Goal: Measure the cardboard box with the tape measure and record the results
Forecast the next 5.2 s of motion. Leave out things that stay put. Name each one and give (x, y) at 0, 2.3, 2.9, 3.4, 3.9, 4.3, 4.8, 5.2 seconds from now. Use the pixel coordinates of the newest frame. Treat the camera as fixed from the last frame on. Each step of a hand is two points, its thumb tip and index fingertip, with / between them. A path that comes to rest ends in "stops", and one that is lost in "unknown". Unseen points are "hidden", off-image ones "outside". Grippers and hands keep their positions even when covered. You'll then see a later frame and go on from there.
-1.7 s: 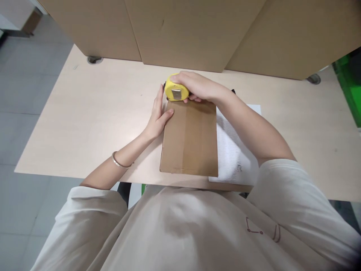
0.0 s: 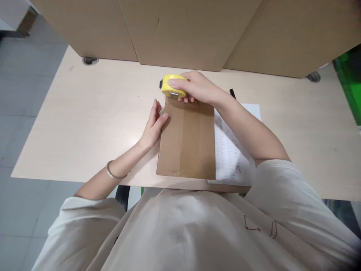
yellow tape measure: (174, 86) (205, 103) (248, 108) (247, 104) (248, 106) (251, 100) (154, 102) (177, 106)
left hand: (165, 117)/(158, 94) (161, 120)/(150, 93) (160, 122)/(147, 93) (159, 122)/(148, 94) (159, 122)/(149, 93) (160, 121)/(149, 93) (160, 119)/(156, 98) (162, 119)/(159, 102)
right hand: (162, 83)/(178, 92) (195, 93)/(204, 106) (245, 97)/(243, 106) (247, 91)/(243, 102) (248, 95)/(239, 109) (245, 89)/(240, 102) (137, 101)/(158, 103) (166, 112)/(169, 100)

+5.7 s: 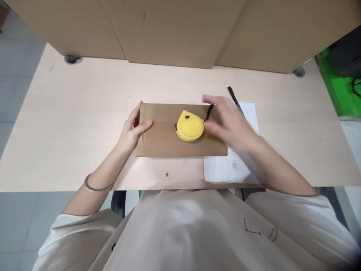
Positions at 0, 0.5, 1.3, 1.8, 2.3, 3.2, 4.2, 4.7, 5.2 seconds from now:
black pen: (235, 99) (238, 96) (265, 100) stops
right hand: (199, 119)/(200, 104) (231, 102)/(238, 110) (222, 110)/(238, 109) (222, 111)/(236, 110) (222, 109)/(238, 109) (225, 111)/(239, 110) (227, 112)/(239, 109) stops

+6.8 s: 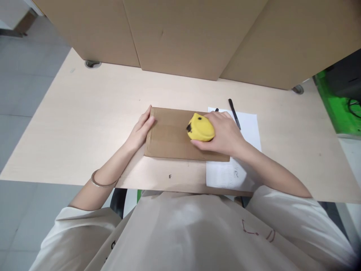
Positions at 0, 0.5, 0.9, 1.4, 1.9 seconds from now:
small brown cardboard box: (186, 135) (187, 135) (177, 123) (194, 129) (190, 130)
yellow tape measure: (201, 128) (238, 122) (265, 97) (232, 85) (191, 65)
left hand: (153, 115)/(154, 106) (153, 116)/(155, 114) (137, 124)/(130, 99) (187, 186)/(188, 166) (190, 86)/(186, 67)
right hand: (190, 139)/(198, 125) (232, 118)/(231, 124) (261, 94)/(241, 97) (235, 72)/(220, 82) (171, 56)/(192, 67)

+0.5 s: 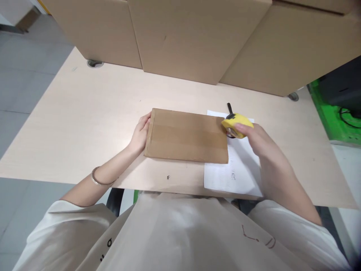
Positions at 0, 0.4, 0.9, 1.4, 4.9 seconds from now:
small brown cardboard box: (187, 136) (178, 125) (194, 130) (191, 132) (186, 140)
yellow tape measure: (237, 126) (264, 102) (232, 89) (193, 69) (173, 92)
left hand: (153, 117)/(156, 115) (138, 124)/(133, 100) (186, 187)/(188, 167) (191, 89)/(188, 70) (176, 111)/(174, 91)
right hand: (231, 122)/(230, 127) (260, 99)/(241, 102) (235, 77)/(220, 86) (175, 60)/(194, 71) (157, 88)/(172, 92)

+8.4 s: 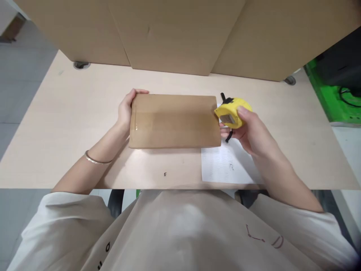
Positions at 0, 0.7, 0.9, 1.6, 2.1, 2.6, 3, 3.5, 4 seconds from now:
small brown cardboard box: (175, 121) (178, 129) (178, 130) (179, 128) (178, 127) (178, 128) (178, 132) (177, 127) (178, 124)
yellow tape measure: (233, 113) hidden hidden (225, 100) (232, 105) (231, 106) (168, 113) (165, 114) (165, 114)
black pen: (224, 99) (224, 99) (224, 99) (224, 99) (224, 99) (224, 99) (224, 99) (224, 99) (243, 93)
left hand: (133, 82)/(143, 94) (149, 117)/(145, 95) (150, 116)/(146, 96) (150, 117)/(145, 93) (149, 117)/(144, 93) (149, 117)/(141, 92) (146, 118)/(132, 90) (148, 124)/(140, 96) (175, 155)/(196, 147)

